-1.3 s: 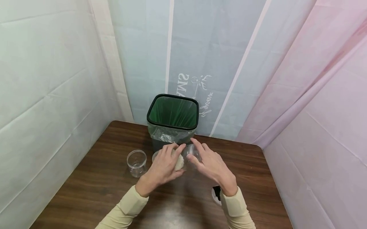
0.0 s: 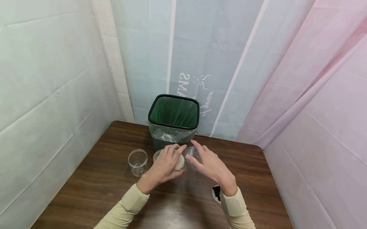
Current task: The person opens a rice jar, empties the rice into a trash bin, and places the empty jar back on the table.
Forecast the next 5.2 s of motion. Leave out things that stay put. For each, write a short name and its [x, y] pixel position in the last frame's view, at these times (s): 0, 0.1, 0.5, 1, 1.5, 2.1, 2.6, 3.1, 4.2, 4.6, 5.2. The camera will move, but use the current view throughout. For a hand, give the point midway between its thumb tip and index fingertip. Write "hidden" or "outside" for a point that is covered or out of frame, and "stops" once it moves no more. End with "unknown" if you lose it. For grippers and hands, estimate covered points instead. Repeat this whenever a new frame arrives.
clear plastic rice jar: [183, 159] [183, 159] [184, 160] [182, 158] [177, 145] [172, 133] [162, 120] [159, 113] [160, 110] [159, 110] [156, 108]
clear round jar lid: [194, 156] [193, 156] [193, 155] [192, 153] [197, 147] [196, 157] [198, 166] [193, 175] [192, 182] [193, 183] [196, 184]
left hand: [188, 160] [188, 160] [188, 161] [185, 158] [177, 148] [172, 135] [162, 123] [159, 114] [160, 110] [160, 109] [158, 107]
right hand: [191, 150] [191, 151] [191, 153] [191, 149] [198, 142] [198, 151] [195, 162] [190, 173] [190, 184] [191, 185] [192, 186]

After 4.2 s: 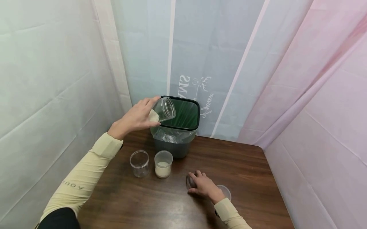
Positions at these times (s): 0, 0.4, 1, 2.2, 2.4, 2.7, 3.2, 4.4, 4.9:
clear round jar lid: [193, 183] [194, 183] [197, 184] stops
left hand: [161, 111] [162, 111] [159, 109] [164, 108] [165, 108] [164, 109] [163, 112] [167, 106] [168, 108]

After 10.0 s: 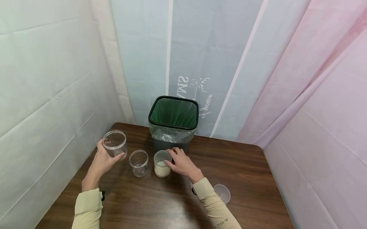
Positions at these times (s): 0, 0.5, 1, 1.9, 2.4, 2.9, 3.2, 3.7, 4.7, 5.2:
clear plastic rice jar: [116, 145] [118, 155] [120, 158] stops
clear plastic rice jar: [162, 165] [162, 165] [162, 165] [162, 165] [162, 165] [162, 165] [162, 165] [162, 162] [160, 157] [158, 156]
clear round jar lid: [162, 158] [162, 158] [162, 158] [162, 158] [162, 158] [162, 158] [163, 157] [166, 153] [168, 146] [164, 148]
left hand: [113, 147] [115, 157] [117, 161] [117, 164] [111, 166] [99, 156] [105, 147] [128, 145] [156, 154] [161, 157]
right hand: [167, 157] [162, 158] [159, 159] [156, 160] [156, 160] [157, 159] [158, 157] [163, 153] [165, 146] [161, 147]

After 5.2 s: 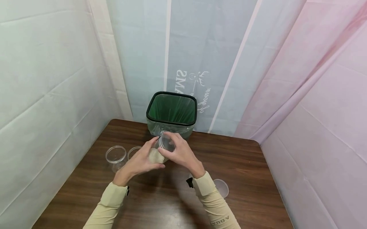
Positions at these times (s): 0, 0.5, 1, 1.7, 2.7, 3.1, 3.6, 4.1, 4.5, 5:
clear plastic rice jar: [161, 151] [161, 157] [165, 160] [169, 161] [170, 156] [170, 158] [171, 158] [172, 157] [171, 159] [171, 154]
clear round jar lid: [167, 142] [165, 150] [170, 153] [175, 155] [178, 151] [177, 154] [178, 152] [178, 152] [178, 154] [179, 150]
left hand: [163, 152] [165, 157] [169, 160] [173, 162] [174, 157] [174, 159] [175, 158] [175, 158] [174, 159] [175, 155]
right hand: [163, 142] [161, 152] [166, 149] [171, 154] [176, 149] [175, 156] [177, 146] [176, 148] [175, 156] [178, 144]

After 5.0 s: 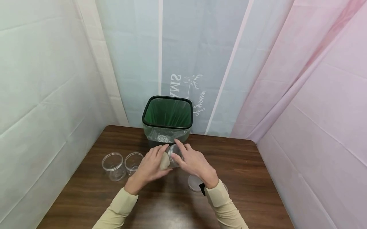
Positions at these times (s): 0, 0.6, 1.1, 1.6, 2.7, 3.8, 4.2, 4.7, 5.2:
clear plastic rice jar: [168, 159] [168, 162] [168, 160] [168, 159] [160, 142] [155, 112] [154, 111] [152, 109] [150, 109]
clear round jar lid: [176, 155] [175, 156] [177, 156] [175, 154] [182, 151] [169, 173] [169, 179] stops
left hand: [171, 159] [172, 163] [171, 160] [171, 160] [161, 144] [155, 114] [154, 112] [152, 108] [150, 108]
right hand: [175, 148] [172, 156] [176, 149] [173, 151] [183, 147] [168, 174] [167, 179] [168, 181] [168, 182]

